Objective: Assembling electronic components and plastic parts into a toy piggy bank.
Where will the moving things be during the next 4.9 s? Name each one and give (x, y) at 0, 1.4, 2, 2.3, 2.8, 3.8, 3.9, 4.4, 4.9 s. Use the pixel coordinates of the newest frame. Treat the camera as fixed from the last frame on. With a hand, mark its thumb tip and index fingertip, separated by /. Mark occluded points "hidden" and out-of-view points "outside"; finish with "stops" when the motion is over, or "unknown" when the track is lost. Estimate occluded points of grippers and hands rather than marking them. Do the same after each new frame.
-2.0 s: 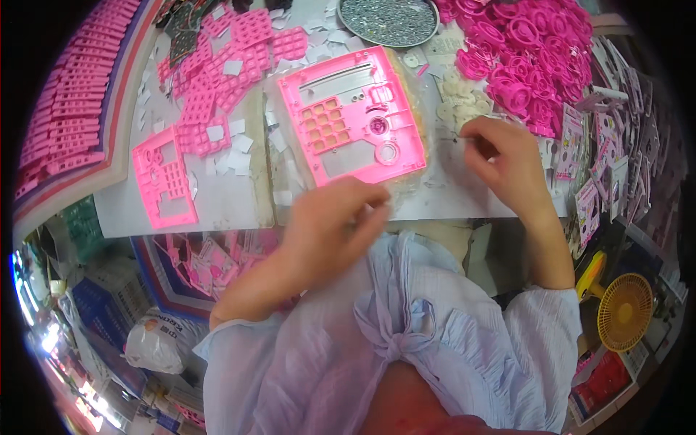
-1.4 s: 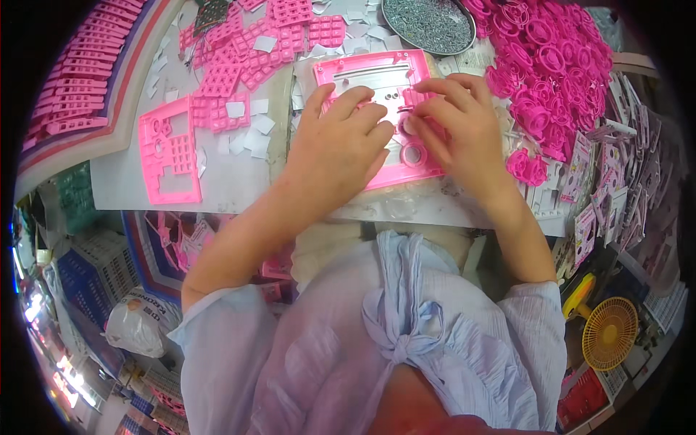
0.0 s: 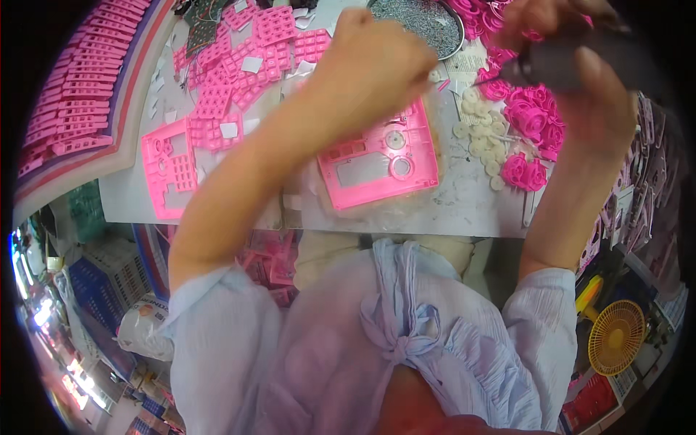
pink plastic front panel: (375, 149) (366, 124) (357, 144) stops
gray electric screwdriver: (576, 62) (523, 114) (591, 44) (618, 39) stops
pink keypad button piece: (312, 46) (312, 46) (311, 46) (308, 28) (354, 154) hidden hidden hidden (332, 147)
brown and green circuit board with wires: (202, 30) (202, 30) (202, 30) (202, 30) (202, 30) (202, 30) (202, 30) (202, 41) (87, 77)
left hand: (416, 82)/(413, 71) (392, 174)/(387, 159) (308, 45)/(304, 30) (310, 38)/(309, 28) (313, 194)/(309, 173) outside outside (217, 28)/(198, 34) (101, 67)/(103, 62)
right hand: (582, 41)/outside (395, 126)/(408, 99) (546, 28)/outside (580, 77)/(601, 41) (359, 141)/(343, 126) (349, 219)/(331, 132) (347, 220)/(327, 135) (351, 216)/(328, 135) (349, 196)/(331, 136)

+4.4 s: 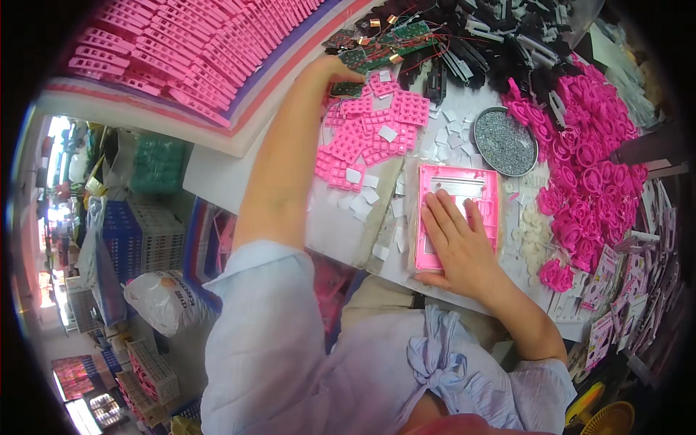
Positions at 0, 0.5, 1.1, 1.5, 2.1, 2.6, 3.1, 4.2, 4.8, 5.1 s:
brown and green circuit board with wires: (346, 87) (277, 60) (419, 201) (387, 196) (379, 188) (415, 221) (423, 258) (441, 214) stops
small white paper square: hidden hidden (512, 152) (479, 177) (466, 202) hidden hidden hidden hidden hidden
left hand: (356, 81)/(336, 76) (274, 57)/(273, 54) (384, 225)/(364, 177) (375, 204)/(386, 183) (354, 192)/(387, 176) (395, 224)/(414, 209) (414, 264)/(426, 256) (394, 262)/(395, 242) (409, 236)/(409, 228) (430, 260)/(440, 231)
right hand: (420, 277)/(428, 209) (438, 256)/(440, 211) (435, 181)/(426, 179) (490, 170)/(463, 169) (450, 210)/(437, 207) (434, 217)/(424, 200) (547, 335)/(546, 319) (443, 201)/(441, 186) (441, 200)/(438, 185) (455, 195)/(459, 161)

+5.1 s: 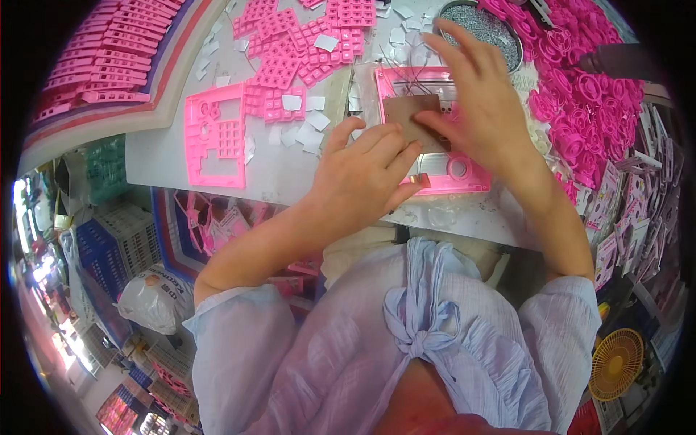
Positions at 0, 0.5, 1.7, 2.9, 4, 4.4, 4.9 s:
gray electric screwdriver: (625, 61) (625, 61) (644, 187) (596, 122) (612, 148) (593, 132) (555, 136)
left hand: (409, 186)/(417, 149) (411, 185)/(416, 148) (463, 165)/(465, 157) (420, 149)/(416, 147) (446, 142)/(446, 131) (464, 27)/(460, 24) (472, 32)/(466, 30)
right hand: (429, 102)/(428, 58) (467, 148)/(457, 112) (621, 178)/(614, 115) (500, 103)/(502, 73) (561, 136)/(539, 82) (501, 121)/(491, 83) (440, 140)/(444, 116)

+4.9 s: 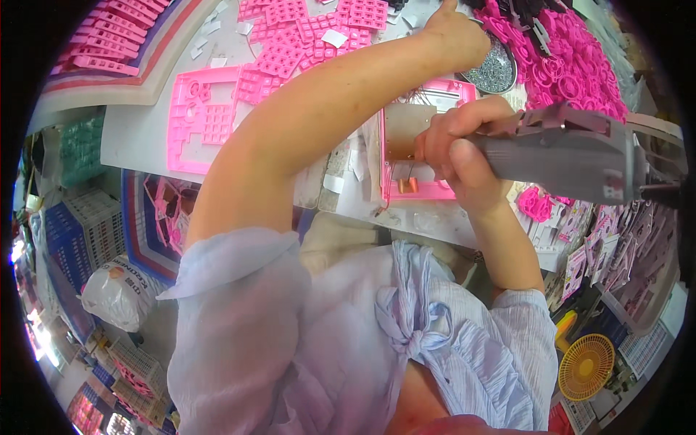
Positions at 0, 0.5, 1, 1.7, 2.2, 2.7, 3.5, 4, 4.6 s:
gray electric screwdriver: (549, 152) (582, 154) (578, 143) (500, 75) (591, 108) (622, 107) stops
left hand: (471, 49)/(465, 47) (404, 130)/(412, 119) (397, 161)/(396, 145) (397, 191)/(395, 170) (393, 173)/(392, 171) (390, 188)/(387, 179) (400, 165)/(401, 155) (404, 164)/(404, 152) (403, 160)/(406, 153)
right hand: (449, 144)/(452, 123) (513, 148)/(498, 95) (498, 124)/(491, 85) (393, 80)/(401, 69) (498, 95)/(506, 62) (428, 174)/(428, 166) (416, 159)/(420, 149) stops

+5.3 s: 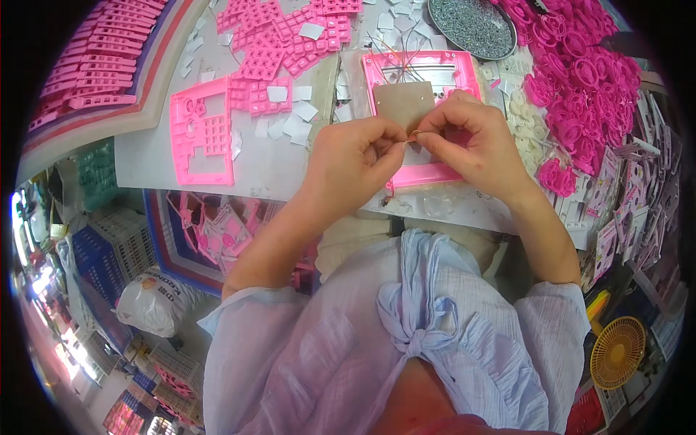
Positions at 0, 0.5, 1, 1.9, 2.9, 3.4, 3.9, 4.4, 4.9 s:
left hand: (398, 150)/(396, 140) (397, 148)/(397, 141) (403, 148)/(405, 142) (399, 155)/(401, 148) (345, 175)/(341, 173) (388, 108)/(388, 107) (374, 122)/(371, 117) (408, 145)/(407, 132) (382, 185)/(387, 162)
right hand: (424, 139)/(425, 132) (423, 138)/(425, 130) (426, 154)/(425, 139) (423, 173)/(422, 159) (427, 187)/(414, 159) (425, 186)/(423, 164) (418, 145)/(421, 147) (432, 138)/(426, 116) (459, 192)/(465, 180)

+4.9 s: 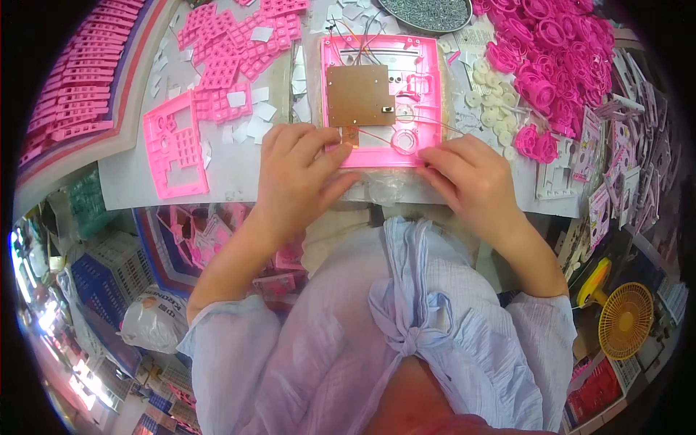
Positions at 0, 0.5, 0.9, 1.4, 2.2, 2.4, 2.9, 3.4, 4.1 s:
left hand: (348, 174)/(348, 150) (374, 176)/(378, 160) (397, 183)/(410, 168) (386, 189)/(410, 169) (356, 66)/(347, 63) (360, 64)/(349, 61) (366, 59)/(363, 54) (363, 61)/(359, 43) (382, 74)/(374, 70)
right hand: (427, 170)/(430, 156) (429, 164)/(428, 154) (424, 174)/(418, 155) (453, 190)/(428, 152) (374, 84)/(381, 77) (365, 125)/(354, 109) (404, 40)/(394, 29) (408, 73)/(398, 59) (406, 115)/(412, 109)

